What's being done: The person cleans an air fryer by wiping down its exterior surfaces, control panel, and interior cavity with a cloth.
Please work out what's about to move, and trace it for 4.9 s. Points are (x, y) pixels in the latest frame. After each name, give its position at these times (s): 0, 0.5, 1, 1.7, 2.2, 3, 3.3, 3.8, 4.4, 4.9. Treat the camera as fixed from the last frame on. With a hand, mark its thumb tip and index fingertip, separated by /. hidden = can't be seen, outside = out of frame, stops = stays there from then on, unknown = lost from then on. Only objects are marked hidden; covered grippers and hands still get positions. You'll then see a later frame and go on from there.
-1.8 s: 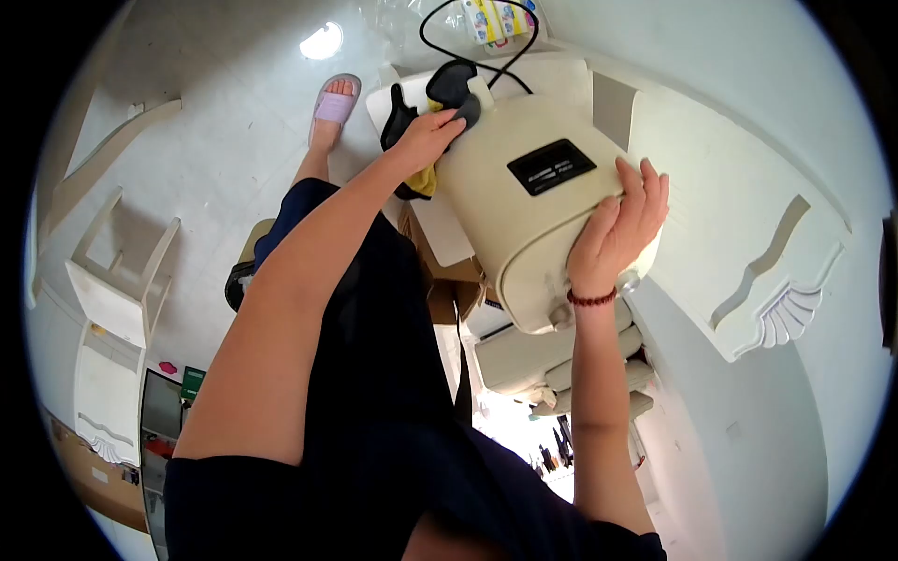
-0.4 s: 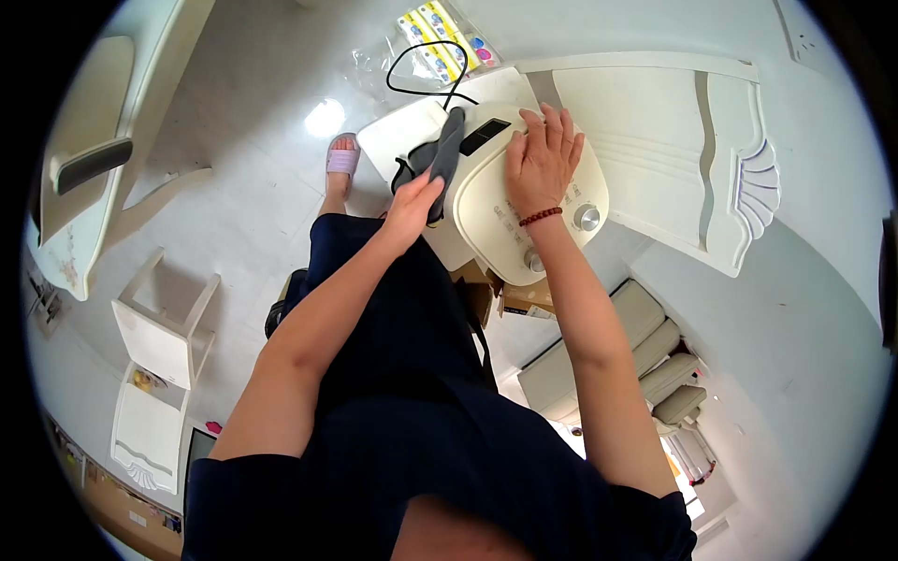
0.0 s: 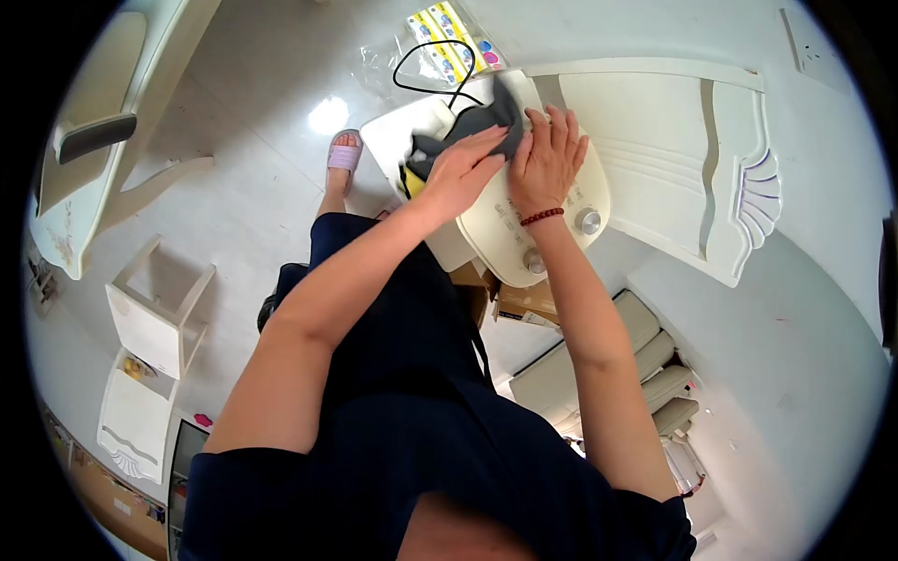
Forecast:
gray and yellow cleaning cloth: (467, 137) (469, 145) (451, 148) (475, 109) (474, 113) (482, 120) (490, 163) (448, 206) (453, 195) (516, 134)
left hand: (497, 159)/(503, 135) (497, 160)/(504, 132) (464, 167)/(470, 150) (502, 137)/(519, 121) (498, 134)/(516, 120) (492, 157)/(504, 131) (482, 161)/(498, 139) (461, 190)/(463, 174) (478, 178)/(480, 171) (544, 134)/(539, 123)
right hand: (523, 135)/(531, 112) (537, 137)/(546, 105) (534, 137)/(549, 105) (540, 133)/(546, 104) (541, 135)/(550, 105) (540, 139)/(560, 108) (566, 144)/(568, 115) (563, 152)/(568, 127) (577, 157)/(579, 130) (580, 158)/(580, 132)

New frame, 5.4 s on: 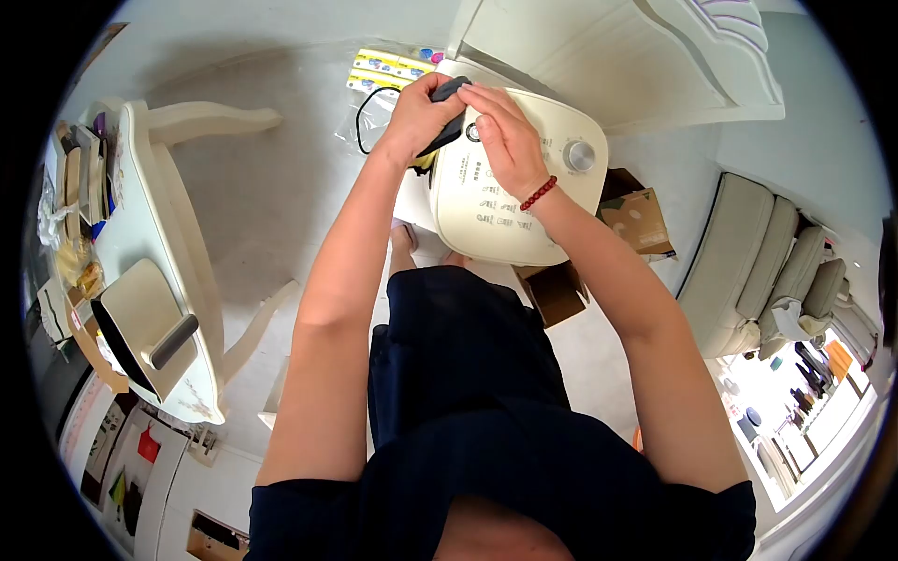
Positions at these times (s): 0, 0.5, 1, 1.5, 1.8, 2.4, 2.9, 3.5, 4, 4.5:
gray and yellow cleaning cloth: (442, 119) (447, 289) (503, 294) (499, 183) (514, 253) (542, 260) (558, 223) (537, 205) (548, 186) (551, 216)
left hand: (462, 98)/(459, 93) (448, 271)/(450, 259) (484, 265)/(502, 248) (484, 168)/(475, 126) (498, 172)/(487, 130) (499, 160)/(489, 118) (551, 190)/(565, 154) (550, 183)/(561, 148) unknown
right hand: (482, 118)/(464, 96) (475, 123)/(463, 103) (494, 321)/(516, 238) (495, 197)/(497, 163) (514, 273)/(515, 249) (551, 257)/(555, 246) (548, 236)/(560, 226) (531, 196)/(538, 181) (545, 191)/(553, 180) (556, 213)/(563, 203)

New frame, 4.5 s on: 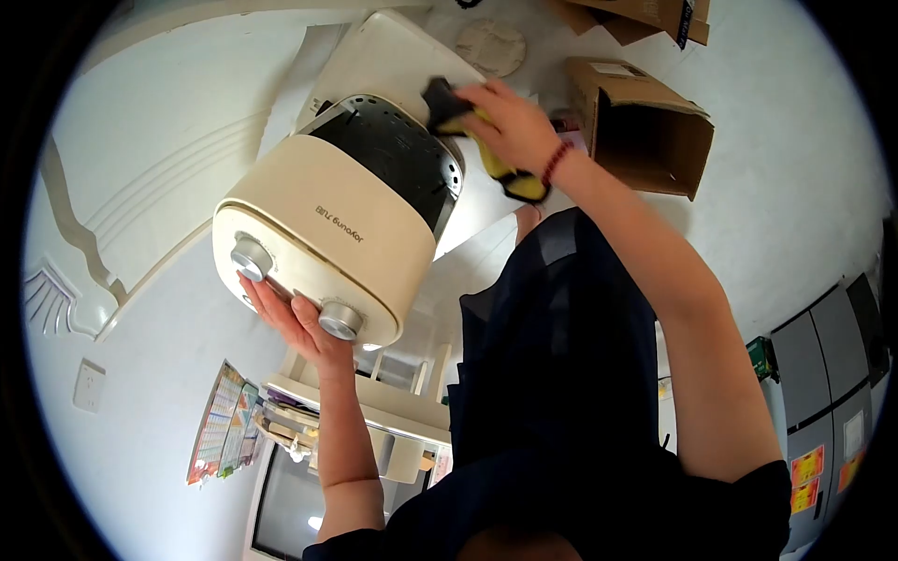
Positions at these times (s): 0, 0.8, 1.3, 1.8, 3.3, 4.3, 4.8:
gray and yellow cleaning cloth: (470, 130) (432, 121) (438, 125) (443, 126) (340, 125) (389, 110) (406, 113)
right hand: (469, 121)/(460, 96) (393, 140)/(369, 133) (396, 156)/(382, 151) (412, 167)/(403, 161) (327, 156)/(309, 147) (403, 111)/(401, 108) (400, 144)/(388, 142)

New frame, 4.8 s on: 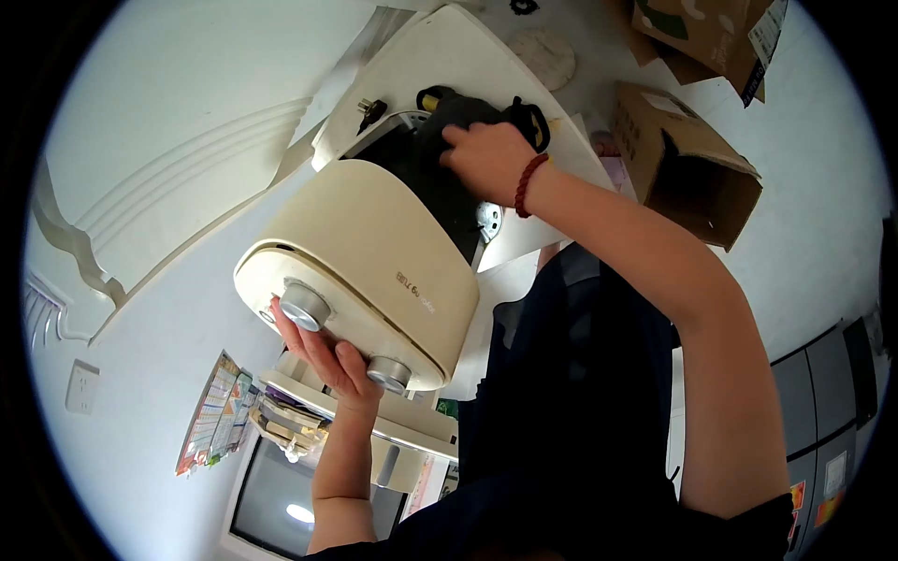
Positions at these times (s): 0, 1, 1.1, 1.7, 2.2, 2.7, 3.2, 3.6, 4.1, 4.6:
gray and yellow cleaning cloth: (466, 126) (449, 116) (449, 112) (430, 153) (453, 133) (433, 252) (394, 288) (271, 205) outside (580, 534)
left hand: (336, 348)/(293, 310) (336, 353)/(299, 316) (336, 351)/(299, 314) (336, 345)/(293, 311) (359, 353)/(299, 326) (395, 357)/(359, 334) (397, 357)/(358, 341) (395, 360)/(360, 348) (391, 370)/(354, 360) (394, 370)/(359, 361)
right hand: (456, 160)/(441, 156) (399, 146)/(386, 134) (398, 144)/(386, 135) (402, 151)/(393, 149) (398, 175)/(397, 160) (444, 341)/(421, 316) (406, 350)/(382, 342) (284, 218)/(271, 190) unknown

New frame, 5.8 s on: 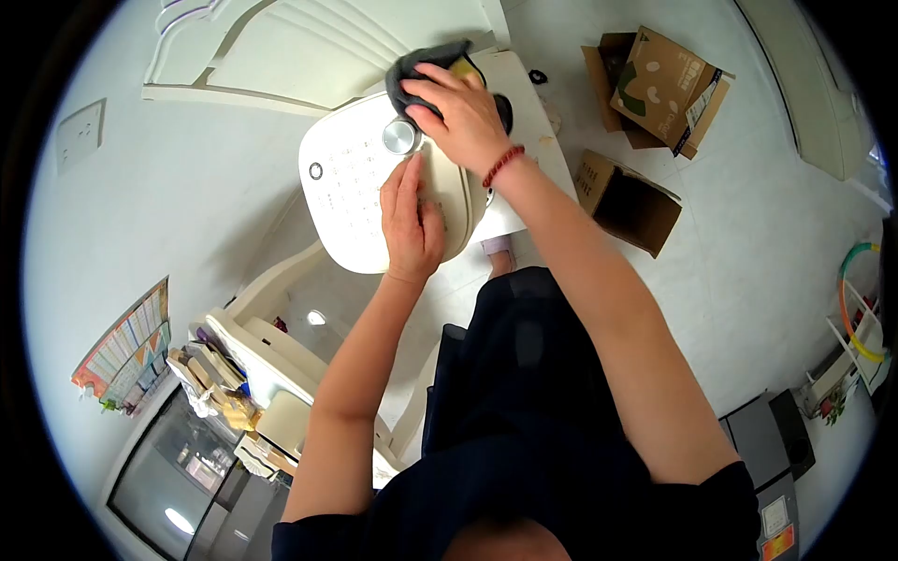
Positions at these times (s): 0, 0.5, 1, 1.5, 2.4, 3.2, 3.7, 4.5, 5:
gray and yellow cleaning cloth: (438, 77) (465, 110) (477, 171) (484, 201) (495, 201) (495, 138) (495, 120) (492, 109) (491, 109)
left hand: (423, 206)/(418, 158) (422, 206)/(414, 159) (400, 203)/(396, 160) (413, 189)/(415, 156) (422, 191)/(423, 154) (425, 187)/(414, 151) (424, 191)/(409, 155) stops
right hand: (417, 114)/(411, 94) (442, 150)/(432, 133) (463, 216)/(450, 196) (485, 232)/(479, 209) (526, 184)/(511, 177) (490, 141)/(481, 123) (473, 114)/(469, 103) (471, 104)/(474, 100) (460, 99)/(463, 95)

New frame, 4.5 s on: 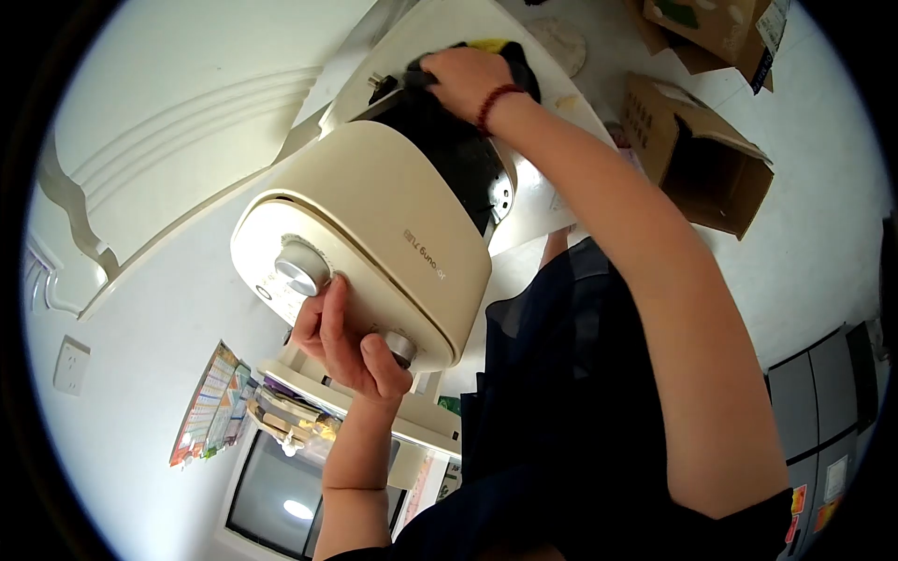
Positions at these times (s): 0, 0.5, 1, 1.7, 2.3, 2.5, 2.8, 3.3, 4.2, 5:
gray and yellow cleaning cloth: (477, 67) (477, 67) (410, 78) (470, 195) (472, 194) (476, 202) (472, 193) (486, 198) (497, 116) (515, 96)
clear triangular ruler: (574, 176) (574, 176) (574, 176) (574, 176) (574, 176) (574, 176) (574, 176) (574, 176) (543, 189) (537, 198)
right hand: (432, 86)/(435, 77) (414, 84)/(418, 74) (404, 113)/(398, 96) (488, 241)/(479, 224) (489, 248)/(489, 241) (482, 263)/(482, 253) (490, 235)/(491, 229) (508, 209)/(506, 199) (547, 243)/(536, 203) (530, 118)/(515, 97)

